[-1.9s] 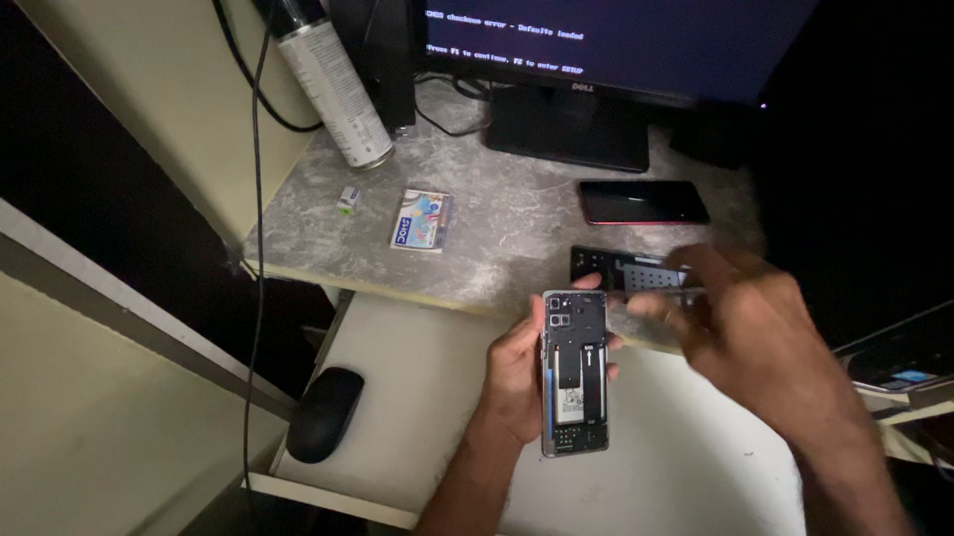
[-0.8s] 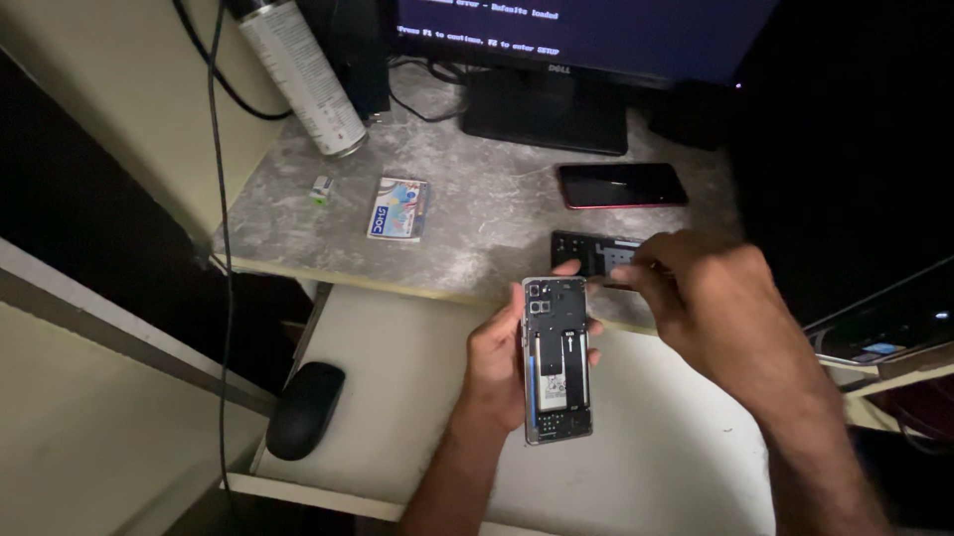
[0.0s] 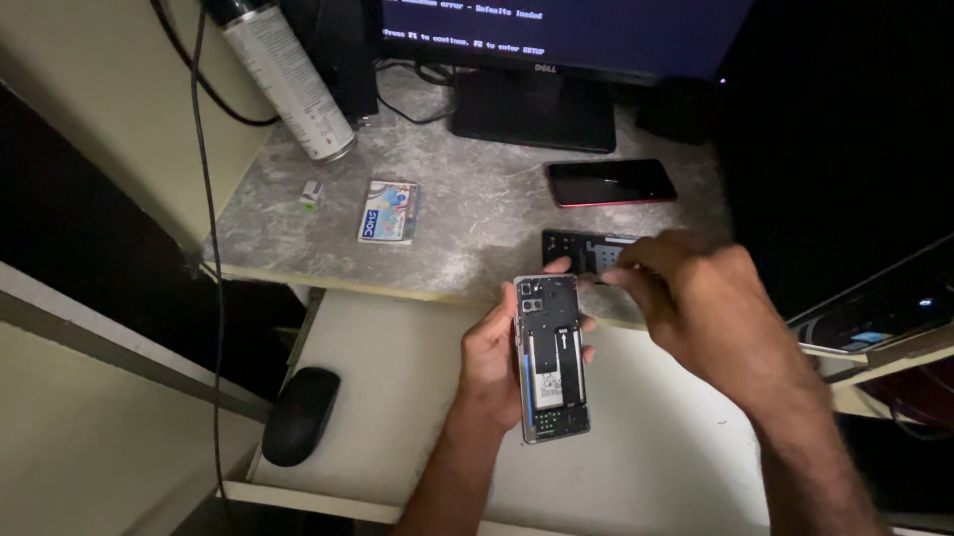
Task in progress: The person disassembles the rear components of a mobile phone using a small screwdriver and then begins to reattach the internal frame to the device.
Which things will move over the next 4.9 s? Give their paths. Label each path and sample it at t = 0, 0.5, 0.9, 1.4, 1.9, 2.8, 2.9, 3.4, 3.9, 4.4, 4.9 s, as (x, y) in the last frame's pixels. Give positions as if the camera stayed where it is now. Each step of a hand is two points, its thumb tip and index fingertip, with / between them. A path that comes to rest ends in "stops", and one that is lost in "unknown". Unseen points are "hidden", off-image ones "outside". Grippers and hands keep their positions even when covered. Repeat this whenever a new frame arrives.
opened smartphone with exposed internals: (552, 357) (551, 377) (545, 352) (534, 271) (528, 273) (530, 272) (538, 275) (557, 282) (560, 291) stops
small metal screwdriver: (622, 277) (621, 288) (620, 273) (604, 193) (612, 204) (625, 235) (631, 224) (658, 220) (596, 213) (531, 203) (524, 208)
left hand: (503, 282)/(562, 263) (493, 292)/(563, 281) (495, 269)/(566, 268) (489, 193)/(561, 189) (477, 200)/(554, 187) (451, 244)/(473, 201) (454, 237)/(469, 203) (513, 221)/(508, 223) (499, 237)/(516, 221) (484, 249)/(491, 207) (484, 252)/(490, 205)
right hand: (612, 278)/(627, 265) (617, 290)/(638, 282) (621, 290)/(621, 273) (606, 197)/(613, 180) (618, 221)/(621, 199) (620, 293)/(637, 247) (634, 278)/(649, 251) (681, 222)/(695, 254) (595, 198)/(603, 196) (528, 203)/(538, 158) (519, 204)/(529, 162)

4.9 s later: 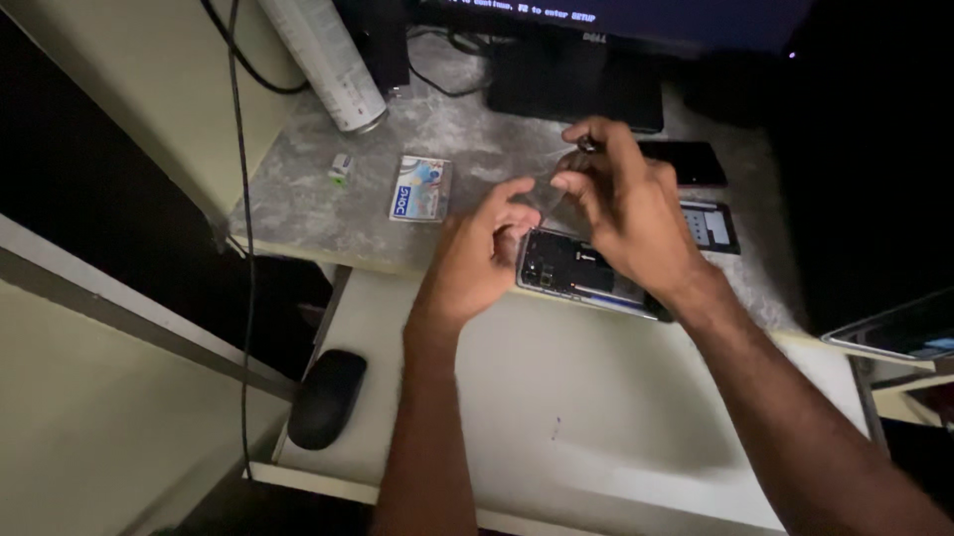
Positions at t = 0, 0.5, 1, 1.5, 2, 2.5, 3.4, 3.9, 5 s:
opened smartphone with exposed internals: (595, 275) (595, 274) (588, 272) (588, 272) (582, 266) (586, 264) (589, 265) (579, 260) (587, 265)
small metal screwdriver: (565, 183) (572, 198) (565, 205) (559, 209) (551, 210) (560, 208) (551, 205) (549, 204) (589, 187)
left hand: (518, 229)/(526, 179) (517, 235)/(537, 195) (515, 242)/(535, 203) (517, 262)/(534, 216) (552, 292)/(520, 161) (551, 291)/(521, 163) (550, 291)/(523, 163) (552, 294)/(527, 167) (514, 244)/(518, 235)
right hand: (560, 179)/(573, 133) (569, 196)/(576, 154) (562, 205)/(566, 157) (551, 211)/(563, 170) (540, 226)/(541, 159) (551, 219)/(543, 147) (543, 220)/(541, 153) (550, 221)/(543, 139) (585, 206)/(624, 114)

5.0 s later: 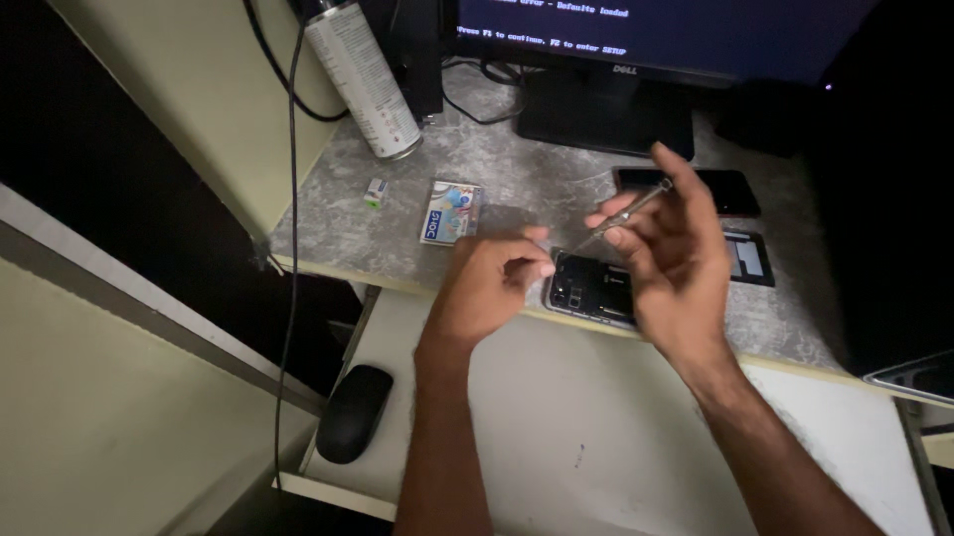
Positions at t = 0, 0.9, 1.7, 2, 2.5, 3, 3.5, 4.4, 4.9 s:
small metal screwdriver: (619, 217) (587, 268) stops
left hand: (541, 270)/(545, 261) (562, 323)/(557, 214) (561, 321)/(533, 204) stops
right hand: (614, 235)/(655, 148) (582, 285)/(587, 210) (568, 277)/(569, 219) (573, 277)/(572, 220) (576, 271)/(569, 206) (580, 275)/(570, 207) (570, 284)/(573, 209) (571, 279)/(567, 206) (578, 284)/(568, 208)

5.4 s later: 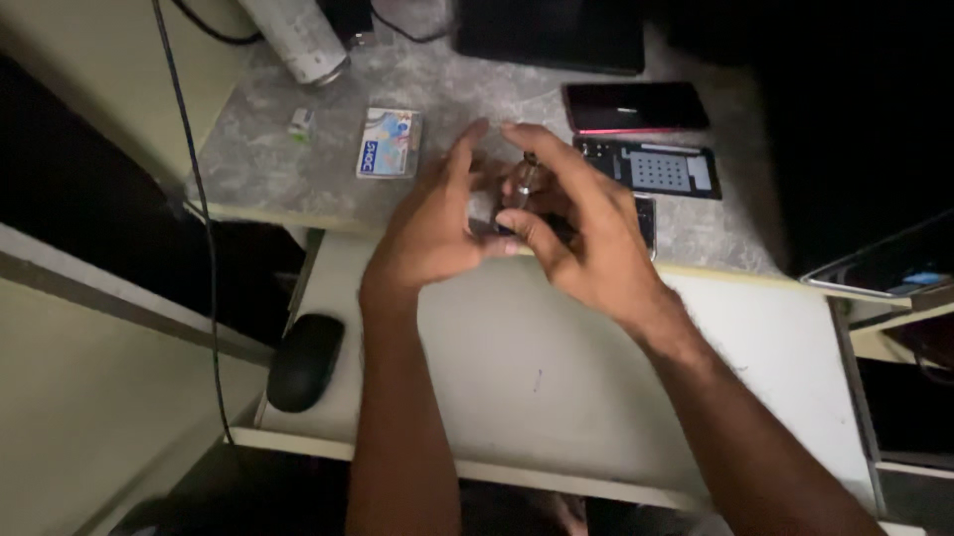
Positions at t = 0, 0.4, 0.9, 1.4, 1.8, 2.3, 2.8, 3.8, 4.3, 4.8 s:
small metal screwdriver: (525, 185) (528, 185) (534, 183) (532, 178) (535, 175) (533, 179) (528, 185) (577, 166) (606, 163) (605, 181)
left hand: (516, 253)/(481, 123) (518, 254)/(482, 117) (517, 254)/(482, 119) (519, 252)/(481, 116) (517, 253)/(481, 119) (517, 253)/(481, 117) (521, 252)/(482, 117) (517, 255)/(489, 115) (553, 224)/(550, 123) (473, 164)/(477, 129)
right hand: (508, 222)/(506, 135) (520, 212)/(508, 124) (527, 208)/(508, 125) (531, 204)/(511, 118) (518, 206)/(517, 123) (515, 206)/(508, 122) (512, 222)/(504, 131) (576, 195)/(593, 78) (605, 191)/(644, 75) (601, 201)/(640, 94)

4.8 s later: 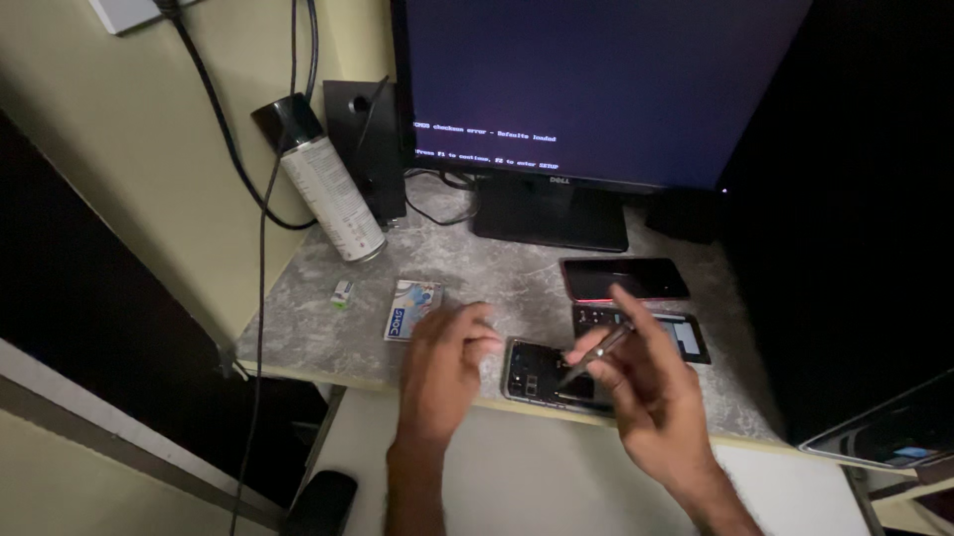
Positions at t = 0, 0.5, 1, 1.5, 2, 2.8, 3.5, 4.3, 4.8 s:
small metal screwdriver: (595, 354) (588, 356) (582, 359) (568, 362) (571, 357) (568, 359) (569, 353) (586, 333) (572, 338)
left hand: (487, 334)/(491, 307) (528, 396)/(523, 293) (537, 418)/(523, 299) (538, 417)/(519, 296) (538, 415)/(517, 293) (536, 413)/(515, 293) (538, 414)/(513, 292) (548, 418)/(529, 301) (547, 414)/(524, 299)
right hand: (594, 370)/(613, 291) (586, 376)/(594, 298) (580, 380)/(582, 304) (558, 384)/(548, 325) (574, 371)/(565, 309) (565, 372)/(565, 309) (572, 376)/(566, 306) (586, 354)/(595, 286) (556, 363)/(568, 303)

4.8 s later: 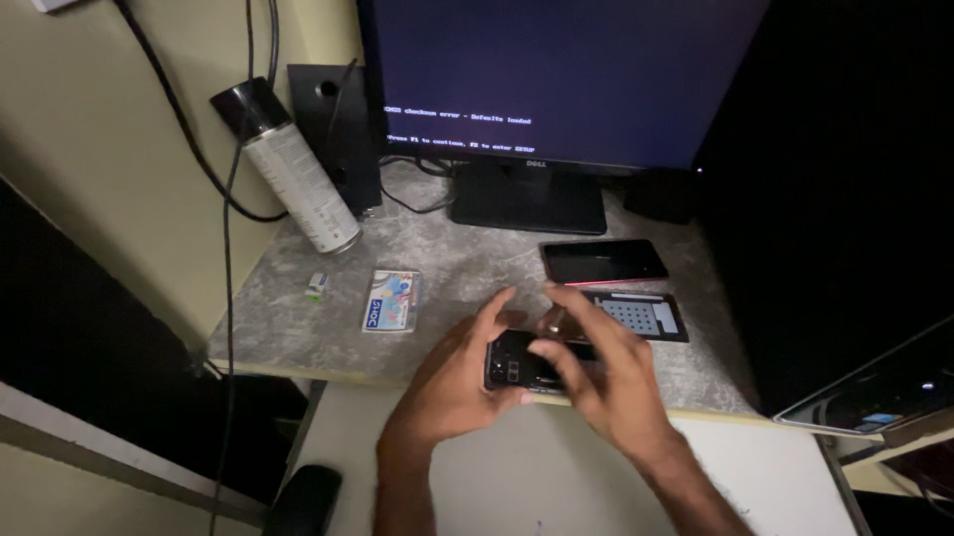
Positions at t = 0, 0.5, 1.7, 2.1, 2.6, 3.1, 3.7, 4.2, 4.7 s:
small metal screwdriver: (555, 325) (557, 324) (560, 322) (560, 323) (566, 322) (564, 318) (566, 315) (570, 313) (587, 305)
left hand: (531, 402)/(505, 286) (529, 401)/(506, 286) (533, 402)/(506, 282) (530, 399)/(505, 281) (530, 397)/(509, 280) (533, 395)/(509, 271) (534, 400)/(510, 277) (535, 400)/(510, 278) (528, 345)/(527, 338)
right hand: (539, 350)/(549, 289) (549, 336)/(550, 284) (554, 338)/(549, 274) (543, 346)/(555, 287) (549, 346)/(555, 286) (547, 341)/(553, 280) (561, 340)/(557, 274) (570, 337)/(574, 259) (579, 320)/(616, 247)

